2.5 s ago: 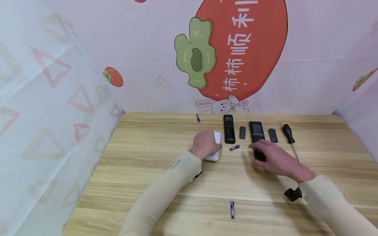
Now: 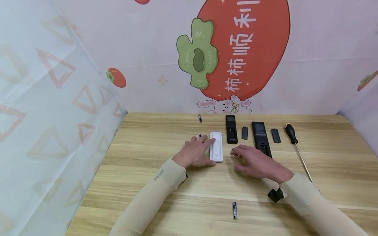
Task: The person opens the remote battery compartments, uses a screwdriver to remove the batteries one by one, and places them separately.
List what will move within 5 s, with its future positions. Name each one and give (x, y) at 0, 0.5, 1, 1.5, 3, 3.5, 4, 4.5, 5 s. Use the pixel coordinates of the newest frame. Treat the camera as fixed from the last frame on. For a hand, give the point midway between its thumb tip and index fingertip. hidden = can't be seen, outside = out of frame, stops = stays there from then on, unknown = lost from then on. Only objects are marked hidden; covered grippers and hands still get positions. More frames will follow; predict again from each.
right hand: (230, 162) (227, 161) (221, 158) (216, 155) (212, 156) (211, 156) (210, 156) (215, 153) (216, 154)

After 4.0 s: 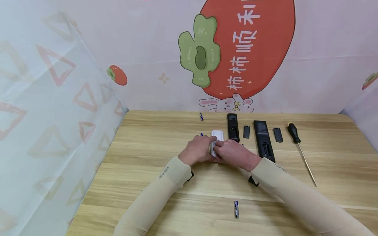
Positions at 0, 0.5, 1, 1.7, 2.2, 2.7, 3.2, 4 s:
white battery cover: (216, 148) (218, 144) (219, 145) (224, 128) (222, 124) stops
right hand: (212, 155) (217, 152) (218, 153) (223, 133) (217, 123) (216, 124) (220, 126) (234, 133)

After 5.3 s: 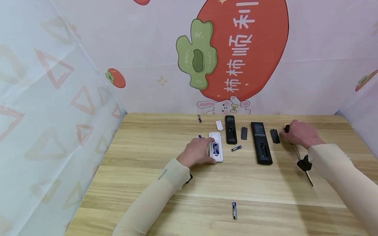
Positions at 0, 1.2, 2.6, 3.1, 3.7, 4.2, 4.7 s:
black and yellow screwdriver: (295, 145) (294, 145) (273, 129) (254, 123) (242, 120) (240, 120) (236, 121)
right hand: (288, 134) (289, 140) (267, 115) (252, 110) (241, 108) (239, 107) (235, 109)

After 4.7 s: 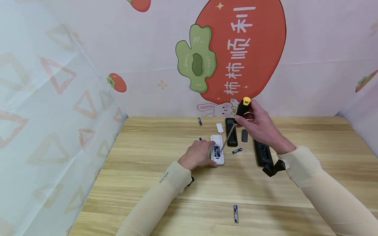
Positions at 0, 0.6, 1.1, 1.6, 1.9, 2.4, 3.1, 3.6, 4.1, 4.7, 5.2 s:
black and yellow screwdriver: (235, 123) (233, 126) (231, 126) (232, 126) (232, 126) (230, 123) (229, 123) (228, 131) (231, 145) (229, 139) (230, 133)
right hand: (235, 111) (231, 115) (229, 115) (228, 118) (227, 118) (225, 114) (224, 115) (224, 130) (225, 146) (223, 142) (224, 134)

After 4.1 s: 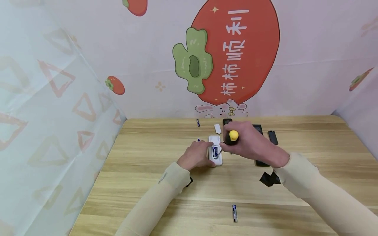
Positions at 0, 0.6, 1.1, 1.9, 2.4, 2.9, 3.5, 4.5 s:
black and yellow screwdriver: (227, 144) (225, 139) (227, 133) (224, 125) (220, 126) (221, 128) (223, 130) (224, 134)
right hand: (221, 146) (219, 141) (220, 134) (217, 123) (215, 124) (215, 125) (217, 127) (218, 135)

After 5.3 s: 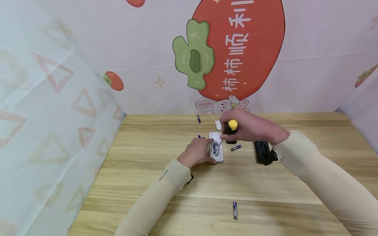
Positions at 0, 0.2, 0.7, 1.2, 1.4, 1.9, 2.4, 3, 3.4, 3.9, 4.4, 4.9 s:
black and yellow screwdriver: (226, 135) (227, 135) (229, 134) (233, 132) (233, 132) (233, 132) (234, 131) (233, 127) (231, 126) (230, 127) (230, 129) (228, 131)
blue and silver battery: (217, 147) (212, 138) (158, 129) stops
right hand: (220, 139) (221, 138) (223, 137) (228, 133) (229, 133) (228, 132) (228, 131) (228, 127) (226, 126) (224, 127) (224, 128) (223, 133)

